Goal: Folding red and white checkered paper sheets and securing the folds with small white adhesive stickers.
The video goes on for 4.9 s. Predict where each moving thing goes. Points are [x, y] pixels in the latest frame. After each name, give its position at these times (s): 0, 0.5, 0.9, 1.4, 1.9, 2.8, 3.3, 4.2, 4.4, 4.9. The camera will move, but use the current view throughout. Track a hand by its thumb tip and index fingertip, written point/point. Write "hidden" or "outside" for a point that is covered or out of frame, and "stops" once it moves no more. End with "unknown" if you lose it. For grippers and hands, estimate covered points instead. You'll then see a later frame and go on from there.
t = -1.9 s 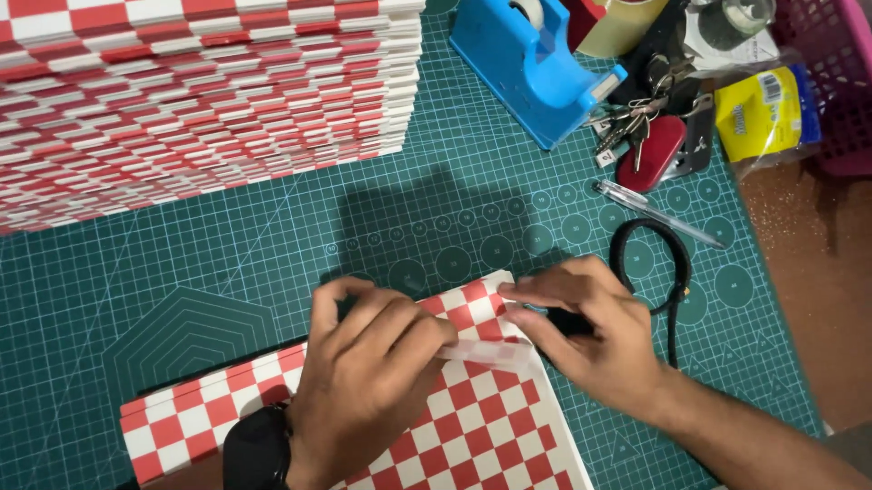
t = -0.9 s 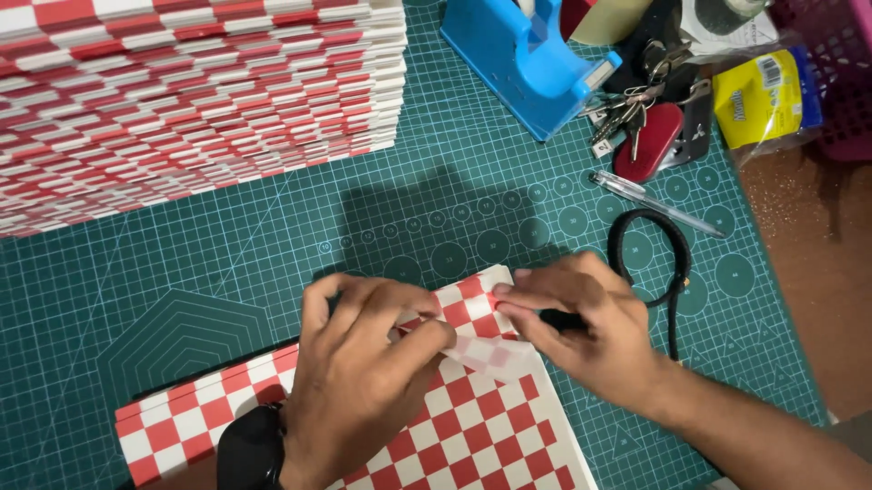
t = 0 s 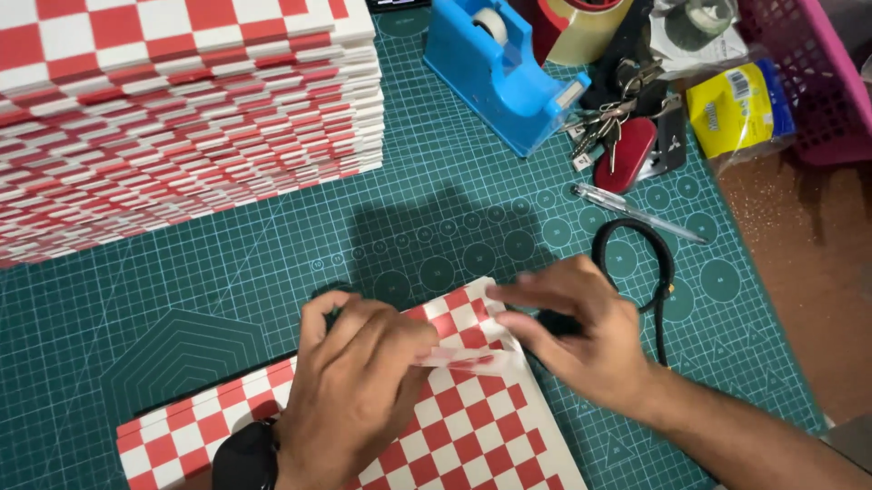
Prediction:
left hand: [422, 337]/[431, 344] [412, 337]/[434, 338] [447, 356]/[432, 351] [446, 354]/[434, 344] [418, 336]/[426, 350] [426, 348]/[428, 357] [436, 352]/[434, 352] [417, 338]/[437, 355] [423, 340]/[432, 354] [430, 340]/[444, 357]
right hand: [500, 328]/[517, 287] [498, 325]/[511, 281] [508, 332]/[522, 312] [506, 331]/[516, 307] [499, 325]/[512, 294] [497, 332]/[511, 309] [495, 339]/[508, 315] [491, 324]/[507, 284] [497, 336]/[514, 298] [497, 314]/[507, 275]

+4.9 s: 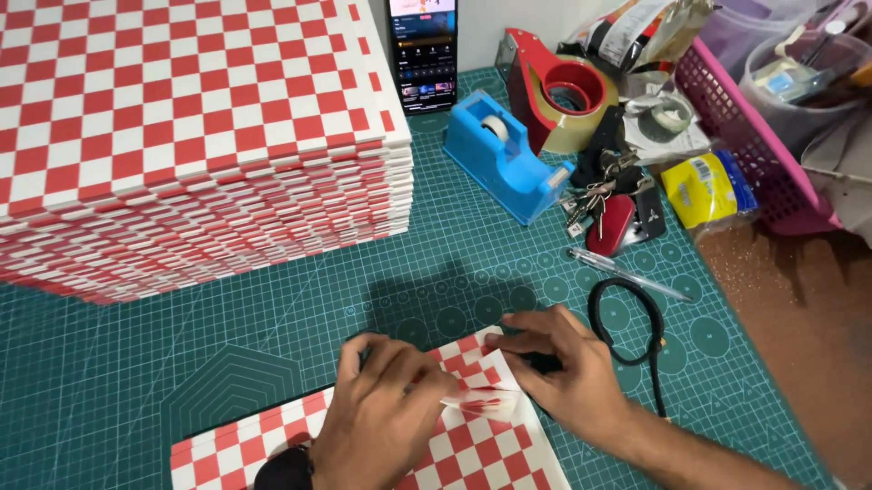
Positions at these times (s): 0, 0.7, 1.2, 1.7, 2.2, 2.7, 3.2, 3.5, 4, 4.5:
left hand: [443, 378]/[455, 392] [446, 388]/[455, 394] [442, 383]/[441, 384] [428, 375]/[447, 383] [444, 382]/[459, 391] [439, 385]/[454, 393] [431, 382]/[447, 395] [422, 379]/[443, 384] [438, 379]/[447, 393] [444, 380]/[454, 392]
right hand: [502, 360]/[511, 325] [504, 359]/[510, 324] [502, 362]/[512, 330] [501, 358]/[514, 328] [512, 375]/[513, 357] [497, 372]/[513, 348] [496, 369]/[506, 342] [503, 362]/[506, 336] [508, 368]/[520, 349] [499, 378]/[514, 354]

